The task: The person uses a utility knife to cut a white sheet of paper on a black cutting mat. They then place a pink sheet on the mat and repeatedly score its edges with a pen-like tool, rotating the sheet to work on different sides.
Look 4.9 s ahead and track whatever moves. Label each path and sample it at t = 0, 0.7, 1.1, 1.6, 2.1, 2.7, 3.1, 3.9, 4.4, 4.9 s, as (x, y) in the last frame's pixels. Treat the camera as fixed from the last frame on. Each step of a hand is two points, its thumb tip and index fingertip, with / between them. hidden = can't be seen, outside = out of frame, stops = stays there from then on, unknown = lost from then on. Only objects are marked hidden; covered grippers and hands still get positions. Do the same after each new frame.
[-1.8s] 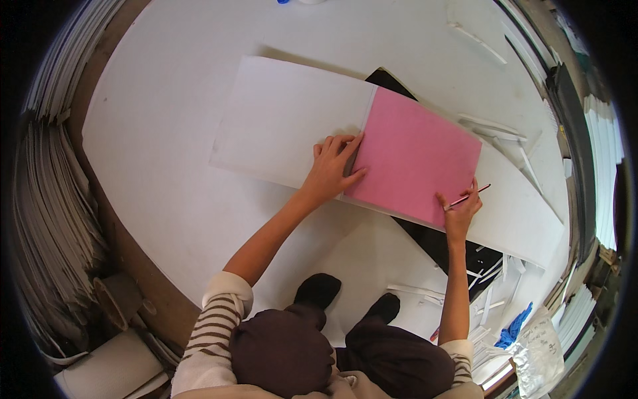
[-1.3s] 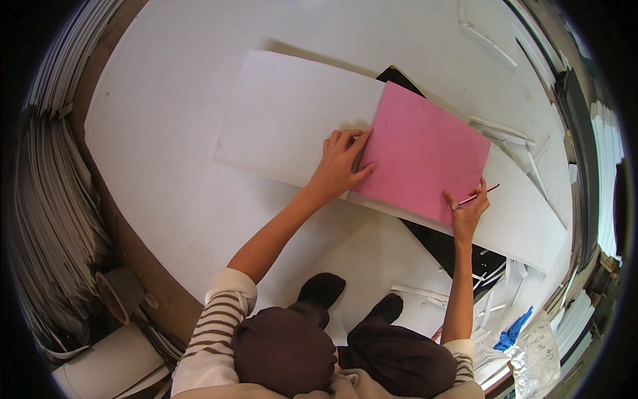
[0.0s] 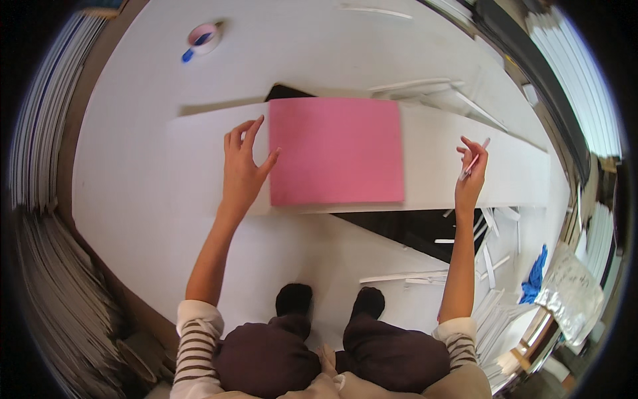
red and clear pen: (475, 160) (418, 121) (411, 121) (411, 119) (411, 151) (411, 174) (407, 136) (412, 183) (416, 184) (406, 200)
left hand: (281, 154)/(266, 119) (382, 154)/(388, 117) stops
right hand: (466, 151)/(467, 142) (406, 116)/(407, 112) (399, 115)/(402, 110) (397, 117)/(401, 113) (399, 146)/(402, 143) (399, 171)/(402, 169) (399, 142)/(401, 140) (402, 187)/(404, 184) (408, 184)/(409, 178) (389, 200)/(400, 194)

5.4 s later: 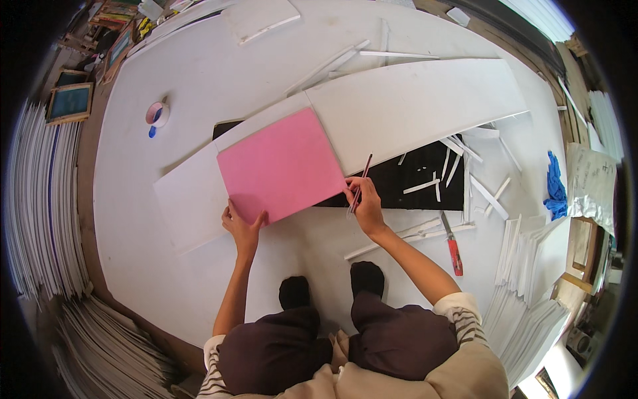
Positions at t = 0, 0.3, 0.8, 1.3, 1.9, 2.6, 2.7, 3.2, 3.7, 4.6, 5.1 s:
red and clear pen: (360, 184) (363, 182) (362, 182) (363, 181) (384, 151) (359, 145) (359, 146) (359, 149) (356, 151) (363, 173) (359, 174)
left hand: (266, 211)/(229, 199) (267, 210)/(230, 198) (266, 213)/(230, 200) (269, 214)/(231, 201) (305, 195)/(274, 157) (328, 205)/(332, 162) unknown
right hand: (345, 189)/(350, 182) (348, 187)/(353, 181) (347, 188)/(353, 181) (349, 187)/(353, 180) (380, 149)/(375, 140) (351, 143)/(348, 150) (350, 144)/(347, 150) (348, 151)/(349, 153) (345, 152)/(345, 156) (351, 172)/(353, 173) (352, 176)/(355, 178)

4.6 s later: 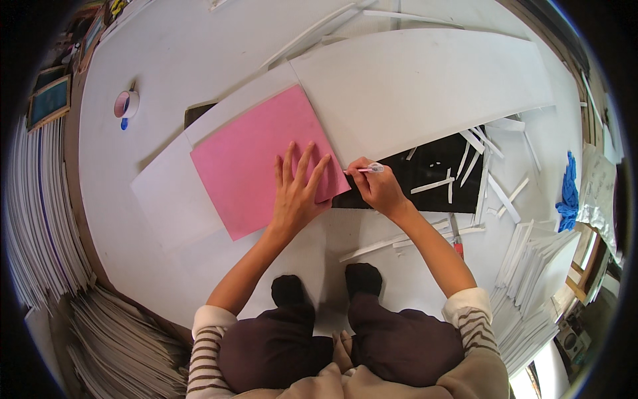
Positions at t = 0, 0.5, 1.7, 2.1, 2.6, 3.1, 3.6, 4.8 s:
pink rectangular sheet: (269, 162) (271, 163) (395, 95) (351, 106) (261, 155) (254, 150) (253, 147) (257, 145)
red and clear pen: (364, 170) (359, 170) (460, 110) (419, 123) (338, 147) (329, 138) (329, 134) (332, 126)
long white sheet: (349, 105) (349, 105) (331, 111) (303, 120) (266, 146) (297, 143) stops
left hand: (324, 199)/(329, 156) (326, 199)/(330, 155) (344, 180)/(315, 128) (292, 196)/(265, 156) (237, 214)/(209, 192) (236, 198)/(211, 180) (236, 195)/(210, 178) (245, 200)/(214, 185)
right hand: (349, 168)/(352, 169) (351, 173)/(355, 174) (451, 110)/(456, 95) (408, 126)/(414, 109) (328, 160)/(326, 139) (319, 153)/(319, 131) (320, 149)/(317, 123) (322, 141)/(321, 119)

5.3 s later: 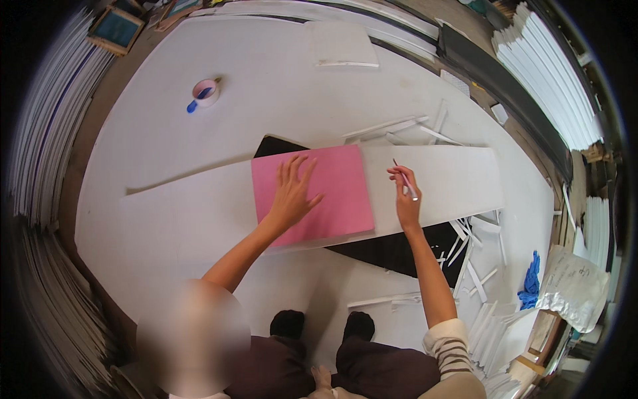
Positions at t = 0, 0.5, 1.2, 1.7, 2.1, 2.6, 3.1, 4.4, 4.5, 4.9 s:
red and clear pen: (405, 180) (367, 191) (376, 157) (372, 155) (371, 159) (373, 175) (368, 157) (372, 181) (372, 177) (379, 221)
left hand: (323, 193)/(313, 158) (344, 163)/(334, 145) (344, 166)/(346, 150) (346, 166)/(350, 150) (344, 166)/(349, 151) (344, 169)/(348, 157) (350, 201)/(350, 159) (347, 215)/(346, 178) (349, 217)/(347, 180) (352, 220)/(346, 181)
right hand: (394, 177)/(393, 170) (355, 197)/(362, 182) (369, 156)/(367, 156) (363, 154)/(362, 151) (363, 160)/(364, 160) (363, 172)/(365, 170) (360, 157)/(361, 153) (366, 187)/(369, 186) (367, 183)/(369, 182) (370, 223)/(374, 220)

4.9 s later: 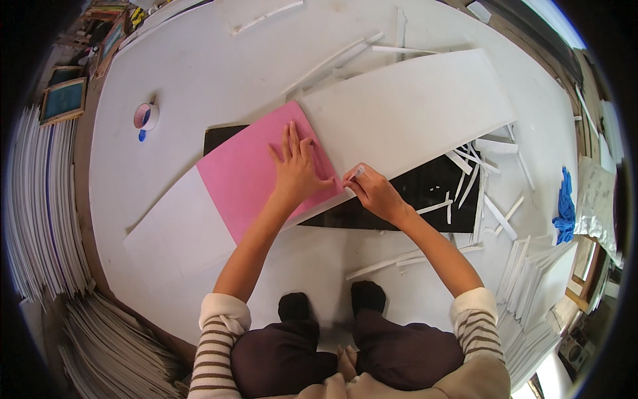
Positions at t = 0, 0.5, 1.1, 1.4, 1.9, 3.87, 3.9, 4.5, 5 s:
pink rectangular sheet: (268, 171) (268, 172) (269, 171) (271, 168) (275, 184) (282, 193) stops
red and clear pen: (353, 177) (351, 177) (381, 174) (351, 204) (356, 220) (361, 202) (362, 202) (363, 202) (357, 165)
left hand: (329, 181)/(306, 140) (334, 187)/(307, 141) (298, 183)/(268, 157) (249, 214)/(217, 203) (258, 235)/(226, 219) unknown
right hand: (342, 182)/(347, 177) (343, 182)/(345, 178) (367, 174)/(362, 165) (345, 200)/(343, 193) (350, 218)/(352, 215) (348, 201)/(351, 189) (348, 200)/(351, 189) (351, 195)/(352, 186) (345, 170)/(343, 168)

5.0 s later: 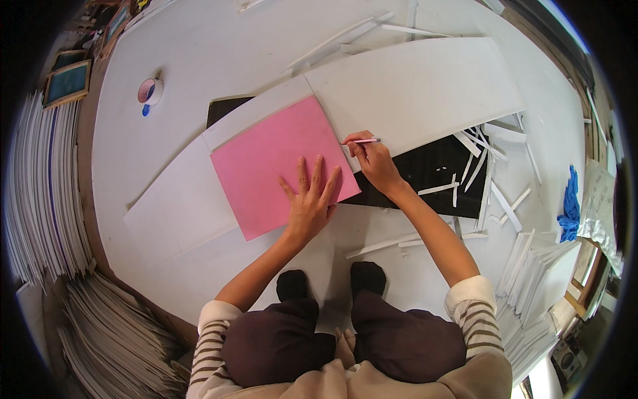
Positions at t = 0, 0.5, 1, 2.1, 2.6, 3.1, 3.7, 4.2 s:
pink rectangular sheet: (284, 167) (283, 167) (283, 167) (283, 168) (284, 167) (283, 167) (268, 169) (283, 161)
red and clear pen: (363, 141) (372, 168) (372, 168) (367, 163) (365, 156) (379, 168) (345, 185) (394, 148)
left hand: (331, 206)/(340, 168) (333, 204)/(341, 165) (330, 205)/(340, 167) (329, 206)/(339, 167) (329, 206)/(339, 167) (315, 204)/(290, 168) (283, 197)/(251, 168) (271, 193)/(233, 176)
right hand: (350, 144)/(348, 143) (356, 169)/(356, 167) (356, 168)/(356, 166) (356, 167)/(357, 167) (352, 159)/(354, 160) (369, 161)/(366, 155) (345, 181)/(340, 167) (380, 142)/(378, 137)

